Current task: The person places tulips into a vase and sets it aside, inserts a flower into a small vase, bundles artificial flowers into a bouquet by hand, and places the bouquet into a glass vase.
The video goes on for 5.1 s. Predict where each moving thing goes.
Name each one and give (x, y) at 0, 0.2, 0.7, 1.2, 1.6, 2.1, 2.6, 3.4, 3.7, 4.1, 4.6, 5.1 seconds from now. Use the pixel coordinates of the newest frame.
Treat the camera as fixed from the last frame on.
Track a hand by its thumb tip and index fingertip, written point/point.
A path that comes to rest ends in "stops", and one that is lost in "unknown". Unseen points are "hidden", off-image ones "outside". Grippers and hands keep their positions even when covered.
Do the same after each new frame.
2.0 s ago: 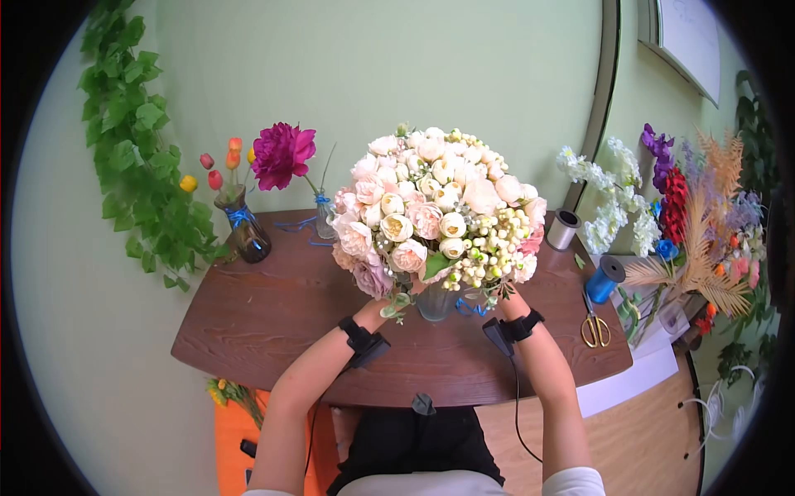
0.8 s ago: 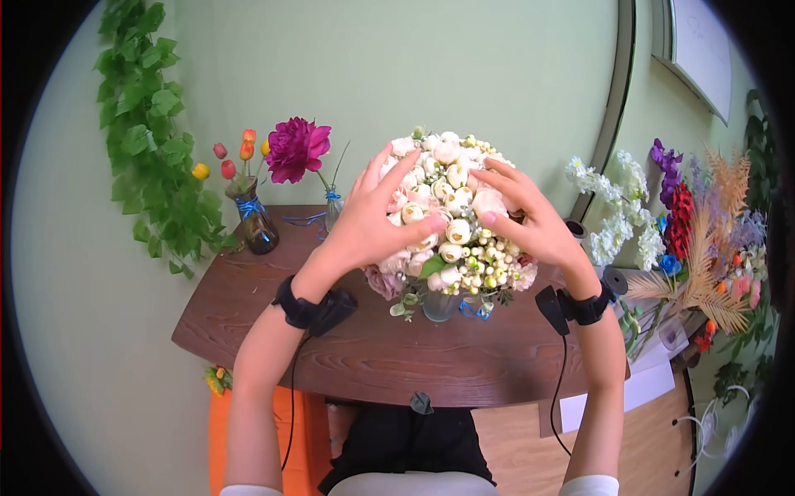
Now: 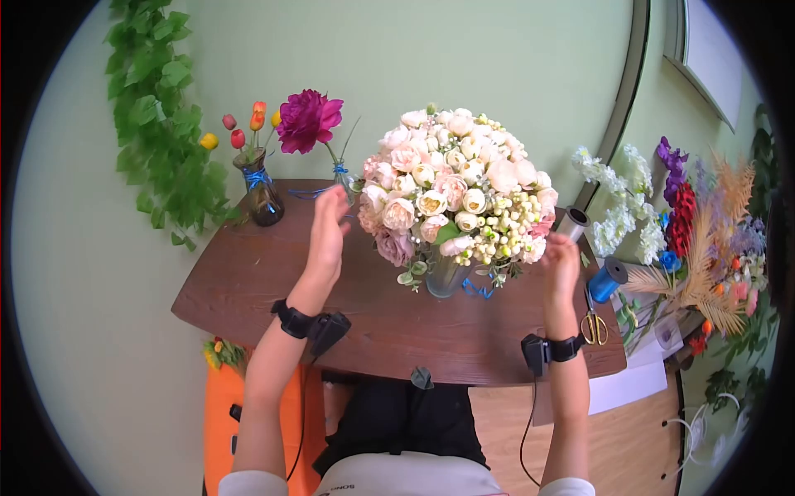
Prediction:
pink and white flower bouquet: (457, 192) (457, 192) (455, 187) (458, 191) (456, 193) (454, 182) (451, 174) (444, 171) (432, 169) (434, 170) (442, 176) (442, 174)
tall clear glass vase: (445, 278) (445, 278) (445, 281) (445, 284) (446, 287) (446, 277) (433, 268) (427, 260) (419, 258) (417, 260) (422, 261) (425, 261)
left hand: (330, 195)/(340, 187) (372, 239)/(375, 228) (444, 257)/(434, 230) (448, 253)/(443, 250) (447, 264)/(439, 250) (441, 252)/(434, 234) (436, 237)/(430, 218) (406, 223)/(399, 210) (394, 222)/(387, 210) (396, 222)/(394, 218) (402, 220)/(405, 216) (416, 238)/(408, 227)
right hand: (557, 243)/(553, 236) (505, 254)/(504, 241) (465, 256)/(469, 238) (463, 262)/(465, 243) (461, 258)/(465, 239) (445, 253)/(457, 231) (437, 251)/(452, 228) (428, 250)/(459, 223) (425, 249)/(459, 221) (416, 247)/(452, 211) (415, 244)/(438, 222) (422, 236)/(429, 228)

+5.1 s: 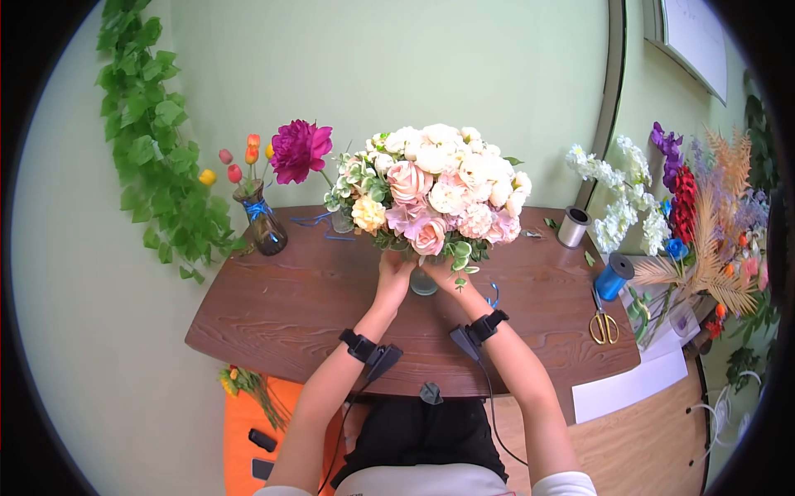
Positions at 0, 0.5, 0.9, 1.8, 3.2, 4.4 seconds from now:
pink and white flower bouquet: (432, 192) (455, 176) (490, 159) (494, 160) (472, 165) (462, 160)
tall clear glass vase: (424, 279) (446, 255) (477, 224) (478, 222) (463, 240) (460, 238)
left hand: (412, 257)/(404, 247) (381, 274)/(377, 262) (368, 265)/(378, 260) (355, 262)/(365, 259) (432, 215)/(438, 214) (453, 187)/(465, 197)
right hand: (418, 255)/(424, 247) (438, 232)/(448, 221) (471, 207)/(488, 191) (467, 206)/(491, 194) (461, 223)/(488, 208) (494, 188)/(499, 166)

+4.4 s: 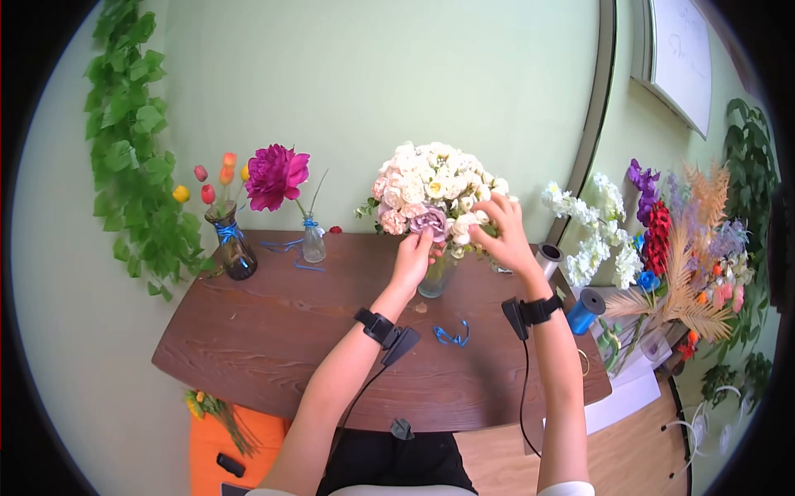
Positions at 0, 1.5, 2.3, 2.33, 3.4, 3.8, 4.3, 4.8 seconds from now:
left hand: (430, 228)/(441, 237) (381, 205)/(372, 179) (332, 262)/(351, 261) (334, 267)/(353, 265) (346, 295)/(360, 291) stops
right hand: (472, 231)/(478, 209) (524, 192)/(516, 179) (476, 266)/(489, 257) (466, 268)/(485, 256) (421, 255)/(465, 247) (424, 261)/(462, 253) (414, 258)/(457, 260) (410, 254)/(455, 255)

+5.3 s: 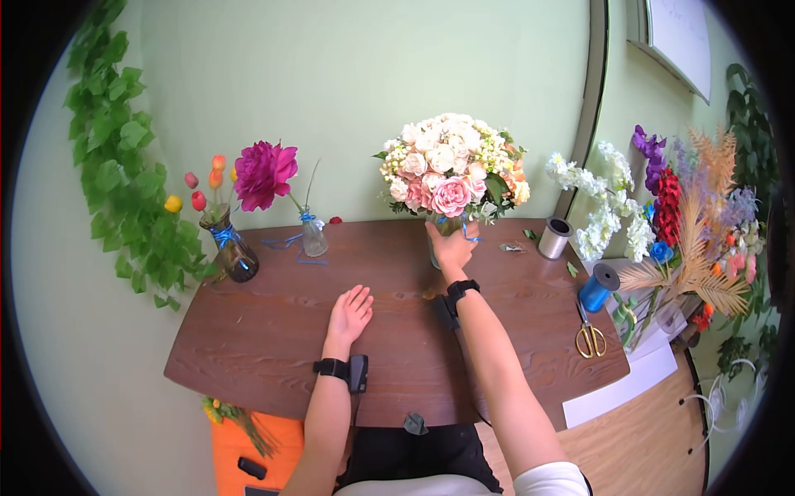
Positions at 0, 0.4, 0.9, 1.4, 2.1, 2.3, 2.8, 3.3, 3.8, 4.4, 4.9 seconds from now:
right hand: (430, 226)/(474, 222) (435, 224)/(477, 220) (437, 225)/(480, 220) (436, 224)/(479, 222) (441, 230)/(478, 215) (439, 229)/(476, 207) (437, 226)/(456, 211) (443, 221)/(456, 208) (443, 227)/(455, 212) (441, 227)/(451, 214) (442, 224)/(448, 213)

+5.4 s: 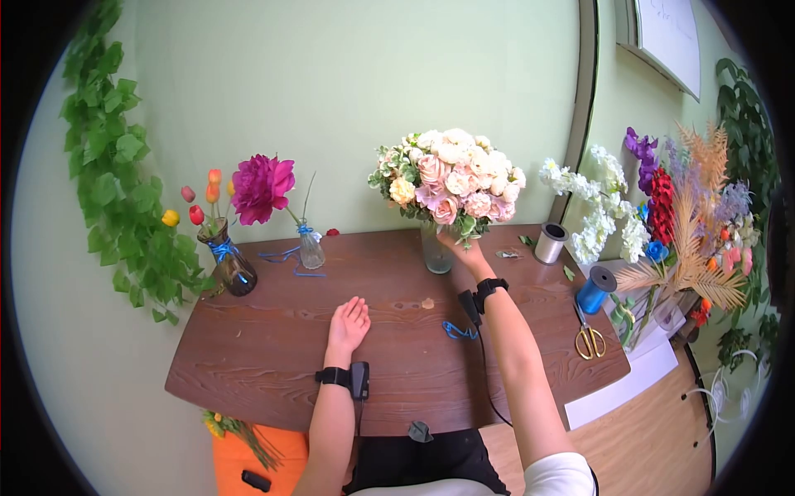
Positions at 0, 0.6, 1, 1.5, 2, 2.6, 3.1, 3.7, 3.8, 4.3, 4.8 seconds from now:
tall clear glass vase: (437, 249) (438, 250) (441, 249) (438, 247) (437, 245) (441, 245) (444, 245) (449, 247) stops
right hand: (440, 237)/(448, 222) (437, 236)/(445, 222) (449, 233)/(463, 218) (440, 228)/(454, 211) (435, 226)/(457, 206) (443, 226)/(452, 211) (446, 223)/(461, 208) (451, 225)/(465, 206) (453, 224)/(469, 204) (459, 225)/(477, 206) (460, 226)/(475, 211)

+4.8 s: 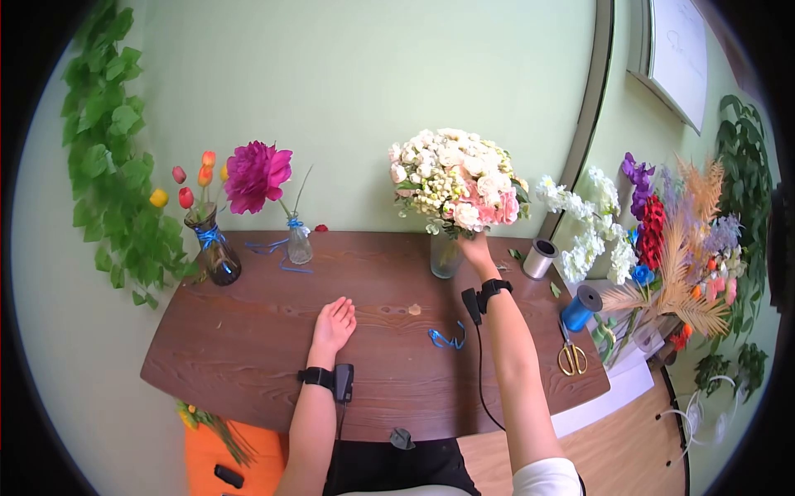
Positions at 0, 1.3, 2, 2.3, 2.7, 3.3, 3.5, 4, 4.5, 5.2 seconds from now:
right hand: (454, 234)/(470, 220) (443, 233)/(456, 218) (445, 231)/(461, 213) (444, 229)/(452, 218) stops

